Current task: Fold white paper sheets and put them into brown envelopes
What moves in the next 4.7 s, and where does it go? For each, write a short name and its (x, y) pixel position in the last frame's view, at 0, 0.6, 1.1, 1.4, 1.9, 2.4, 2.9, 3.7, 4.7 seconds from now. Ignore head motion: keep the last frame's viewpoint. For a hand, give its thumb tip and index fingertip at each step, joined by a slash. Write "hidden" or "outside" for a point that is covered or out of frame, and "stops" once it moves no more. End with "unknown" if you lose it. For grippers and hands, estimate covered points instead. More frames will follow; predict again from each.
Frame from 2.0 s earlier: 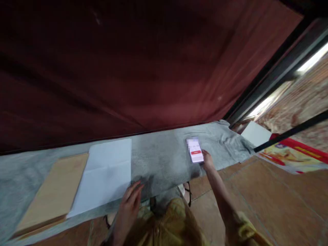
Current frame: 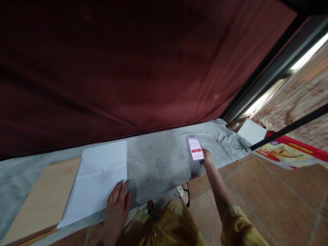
white paper sheet: (97, 179) (97, 179) (97, 179) (97, 179) (97, 179) (97, 179) (97, 179) (97, 179) (111, 171)
left hand: (128, 195)/(128, 182) (135, 194)/(135, 181) (135, 194)/(137, 183) (135, 194)/(136, 183) (127, 198)/(120, 185) (120, 202)/(117, 188) (113, 207)/(106, 194) (112, 207)/(108, 193) (112, 201)/(113, 178)

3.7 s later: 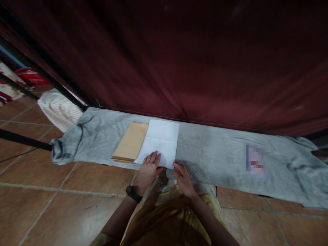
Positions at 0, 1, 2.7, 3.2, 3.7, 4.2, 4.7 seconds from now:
white paper sheet: (160, 142) (181, 140) (202, 156) (199, 154) (198, 154) (200, 154) (201, 155)
left hand: (163, 167)/(161, 155) (172, 162)/(178, 147) (205, 184)/(207, 189) (199, 159)/(201, 150) (193, 154)/(195, 147) (173, 164)/(187, 159) (173, 172)/(188, 162)
right hand: (174, 170)/(172, 165) (201, 160)/(195, 155) (217, 160)/(214, 155) (210, 157)/(208, 149) (209, 158)/(209, 150) (221, 180)/(216, 167) (223, 182)/(216, 166)

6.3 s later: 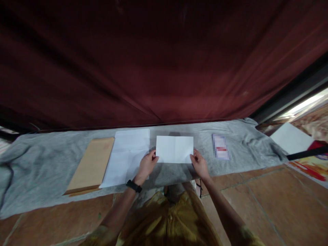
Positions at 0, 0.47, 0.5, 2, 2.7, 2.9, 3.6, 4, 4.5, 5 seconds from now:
left hand: (157, 158)/(158, 152) (157, 157)/(155, 148) (157, 157)/(155, 148) (158, 155)/(159, 149) (176, 153)/(173, 143) (174, 152)/(173, 143) (168, 151)/(165, 142) (177, 153)/(176, 144) (174, 153)/(173, 145) (171, 155)/(169, 146)
right hand: (192, 156)/(191, 152) (191, 156)/(191, 148) (191, 156)/(191, 149) (169, 153)/(169, 145) (173, 155)/(171, 145) (176, 152)/(174, 144) (183, 152)/(183, 144) (184, 153)/(185, 144) (184, 153)/(185, 144) (182, 151)/(183, 143)

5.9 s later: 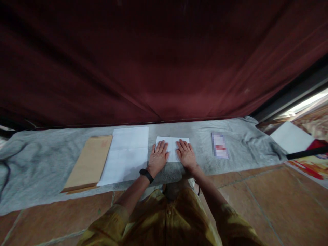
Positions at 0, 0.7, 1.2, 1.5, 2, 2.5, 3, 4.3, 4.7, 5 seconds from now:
left hand: (168, 153)/(168, 144) (173, 154)/(172, 145) (177, 153)/(176, 144) (177, 152)/(176, 144) (174, 168)/(175, 157) (173, 173)/(174, 162) (174, 172)/(174, 162) (175, 171)/(175, 160) (174, 169)/(175, 160) (173, 161)/(175, 154)

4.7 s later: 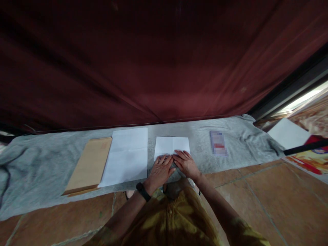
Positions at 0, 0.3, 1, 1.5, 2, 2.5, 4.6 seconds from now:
white paper sheet: (172, 149) (172, 149) (173, 149) (172, 149) (171, 148) (172, 150) (168, 157)
left hand: (174, 168)/(175, 160) (172, 161)/(174, 154) (171, 151)/(171, 142) (166, 158)/(165, 149) (167, 161)/(167, 153) (172, 170)/(174, 160) unknown
right hand: (176, 162)/(172, 157) (176, 163)/(172, 157) (179, 158)/(179, 150) (187, 152)/(189, 145) (187, 152)/(187, 156) (176, 168)/(173, 158) (177, 173)/(171, 172)

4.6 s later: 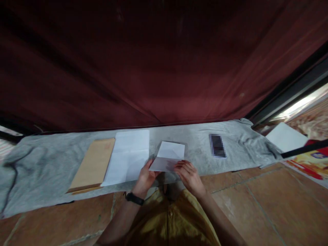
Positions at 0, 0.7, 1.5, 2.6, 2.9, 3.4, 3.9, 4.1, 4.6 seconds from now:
white paper sheet: (169, 157) (173, 163) (173, 155) stops
right hand: (177, 173)/(172, 172) (190, 176)/(184, 169) (185, 161)/(184, 158) (175, 165)/(172, 157) (173, 168)/(170, 159) (174, 171)/(173, 159) (177, 172)/(177, 161) stops

